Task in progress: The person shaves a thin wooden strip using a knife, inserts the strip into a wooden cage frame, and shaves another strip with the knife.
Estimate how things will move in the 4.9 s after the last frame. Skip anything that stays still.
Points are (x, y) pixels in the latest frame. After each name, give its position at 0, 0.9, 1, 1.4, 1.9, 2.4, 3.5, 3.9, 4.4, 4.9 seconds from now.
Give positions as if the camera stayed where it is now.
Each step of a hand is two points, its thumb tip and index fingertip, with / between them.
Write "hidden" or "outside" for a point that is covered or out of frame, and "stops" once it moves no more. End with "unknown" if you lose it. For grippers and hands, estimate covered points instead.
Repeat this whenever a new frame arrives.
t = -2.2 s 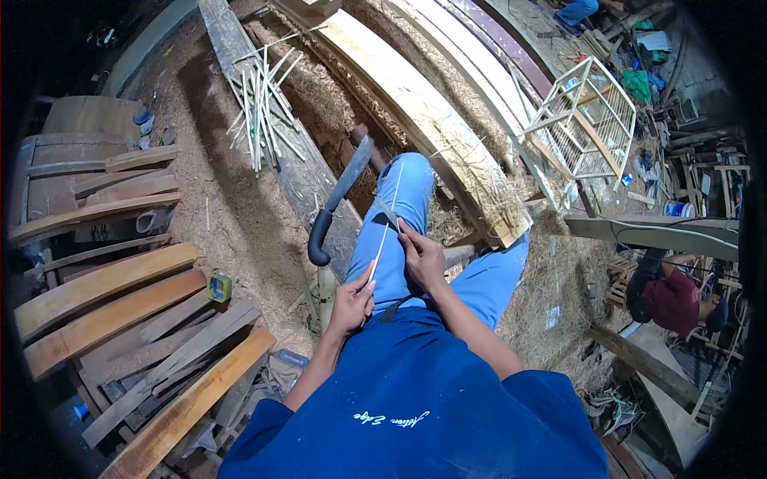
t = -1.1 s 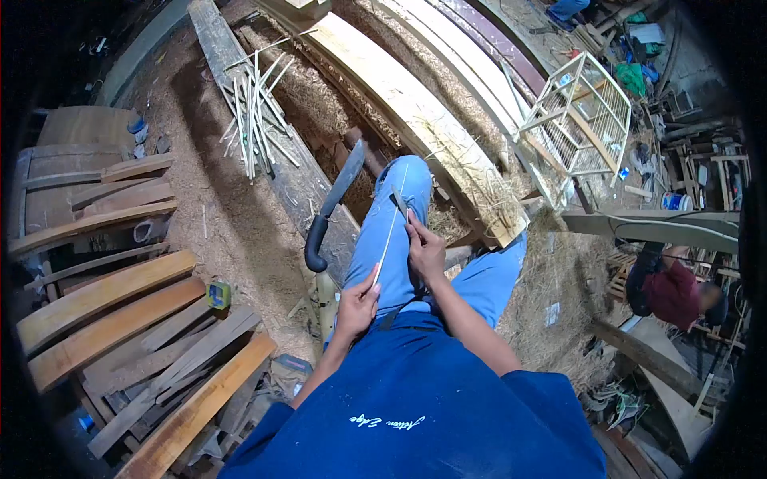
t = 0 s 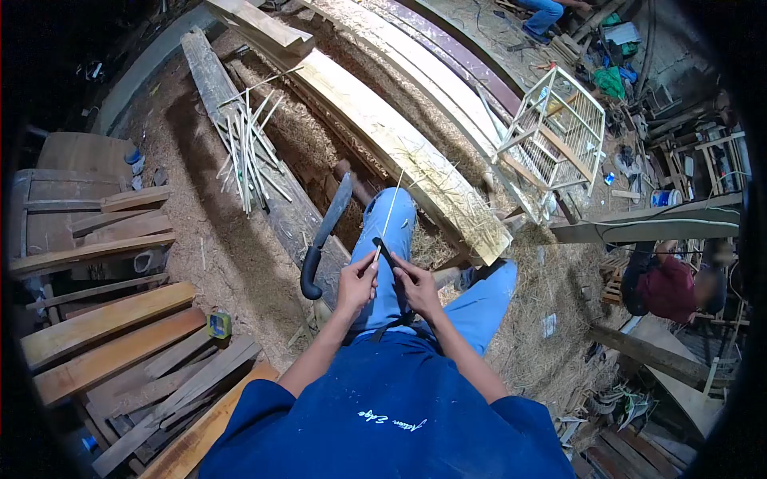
thin wooden strip: (389, 216) (396, 233) (393, 239) (374, 284) (393, 238) (385, 255) (395, 230) (378, 272) (393, 238) (394, 236)
left hand: (377, 264)/(378, 253) (376, 281)/(381, 271) (373, 289)/(378, 278) (357, 323)/(364, 312) (383, 284)/(380, 266) (374, 304)/(371, 286) (381, 278)/(382, 265) (360, 315)/(363, 301) (376, 290)/(379, 278) (377, 280)/(378, 267)

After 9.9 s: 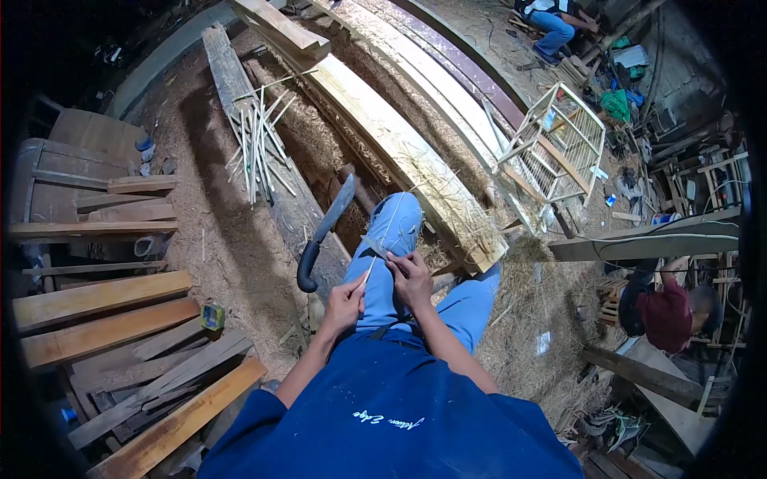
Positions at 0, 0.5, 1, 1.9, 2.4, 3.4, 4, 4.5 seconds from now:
small carving knife: (383, 253) (388, 249) (387, 252) (389, 256) (387, 259) (392, 256) (407, 250) (407, 263)
thin wooden strip: (382, 241) (369, 272) (380, 246) (397, 223) (386, 236) (395, 233) (367, 270) (404, 228)
left hand: (363, 286)/(368, 273) (348, 314)/(354, 302) (357, 290)/(362, 278) (375, 266)/(376, 258) (363, 284)/(367, 275) (371, 278)/(374, 268) (340, 313)/(346, 303) (383, 263)/(387, 256)
right hand: (390, 264)/(392, 256) (393, 260)/(395, 252) (394, 260)/(397, 254) (391, 263)/(398, 264) (387, 267)/(395, 268) (392, 263)/(399, 265) (410, 248)/(410, 248) (412, 266)/(408, 255)

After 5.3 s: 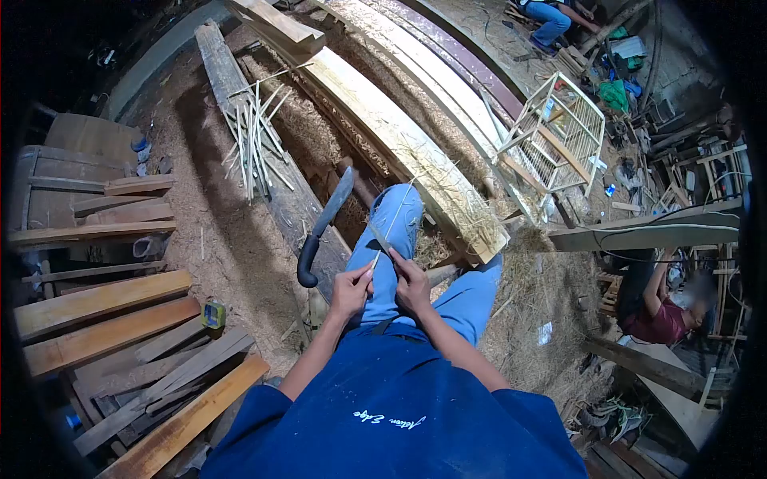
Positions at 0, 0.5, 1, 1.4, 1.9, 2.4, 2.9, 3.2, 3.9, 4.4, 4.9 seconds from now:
small carving knife: (387, 248) (390, 245) (389, 247) (386, 248) (391, 243) (481, 260) (432, 263) (407, 259) (399, 248) (395, 243) (394, 242)
thin wooden strip: (393, 222) (363, 278) (398, 220) (386, 238) (356, 266) (439, 176) (416, 223) (414, 223) (390, 249) (406, 219) (394, 240)
left hand: (370, 272)/(373, 262) (337, 320)/(344, 313) (381, 262)/(384, 253) (366, 282)/(371, 274) (333, 311)/(342, 302) (397, 244)/(408, 233) (397, 258)/(400, 247) (397, 264)/(397, 253) (368, 296)/(371, 281) (388, 259)/(390, 247) (370, 285)/(374, 272)
right hand: (401, 271)/(392, 250) (400, 266)/(395, 247) (399, 266)/(395, 249) (397, 269)/(392, 248) (403, 262)/(400, 247) (485, 269)/(473, 267) (437, 266)/(433, 254) (413, 270)/(412, 255) (407, 270)/(405, 253) (402, 257)/(400, 242) (402, 257)/(400, 242)

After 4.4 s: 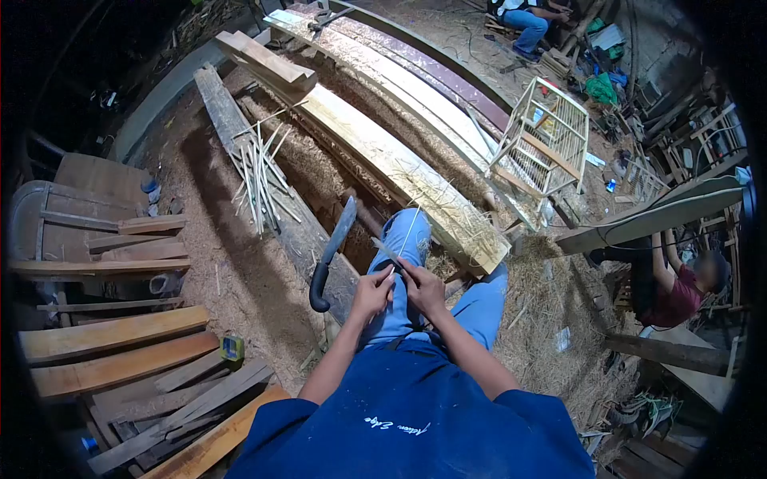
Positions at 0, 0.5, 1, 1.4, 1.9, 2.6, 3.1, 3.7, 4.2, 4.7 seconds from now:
thin wooden strip: (405, 238) (396, 258) (371, 300) (403, 239) (380, 282) (404, 241) (375, 291) (404, 243) (395, 254) (377, 291)
left hand: (392, 277)/(393, 266) (377, 302)/(380, 290) (349, 343)/(353, 331) (385, 276)/(389, 269) (361, 314)/(367, 306) (389, 276)/(391, 268) (355, 333)/(359, 321) (390, 277)/(392, 269) (374, 297)/(378, 287) (358, 327)/(362, 317)

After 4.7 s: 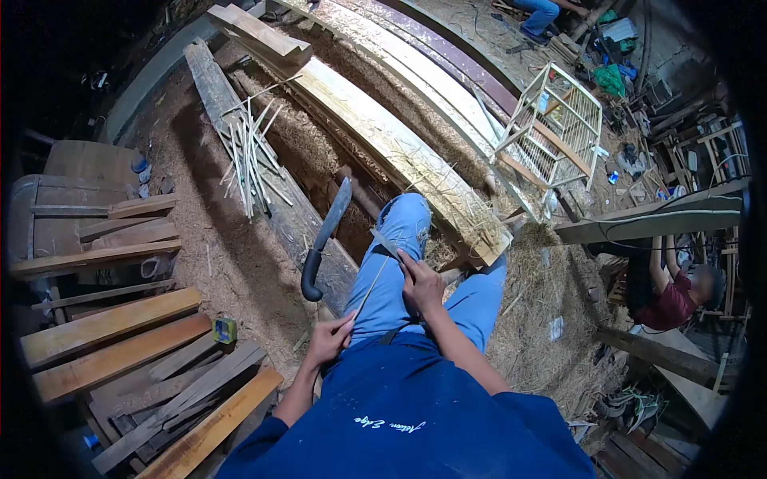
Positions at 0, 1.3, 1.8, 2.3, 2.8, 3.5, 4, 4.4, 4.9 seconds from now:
small carving knife: (395, 253) (399, 252) (468, 224) (522, 219) (558, 224) (581, 179) (572, 221) (539, 231) (478, 275)
thin wooden strip: (373, 284) (360, 300) (384, 269) (431, 264) (466, 269) (525, 179) (504, 231) (463, 253) (464, 243)
left hand: (352, 323)/(356, 311) (330, 344)/(335, 333) (345, 321)/(353, 309) (376, 312)/(388, 299) (405, 310)/(412, 293) (480, 186)/(451, 198) (451, 245)/(437, 256) (424, 279)/(428, 273) (421, 289)/(428, 273)
right hand: (403, 269)/(400, 252) (408, 268)/(405, 252) (454, 230)/(445, 242) (503, 225)/(492, 232) (535, 232)/(527, 234) (568, 176)/(564, 178) (558, 221)/(559, 212) (530, 235)/(522, 230) (480, 279)/(482, 267)

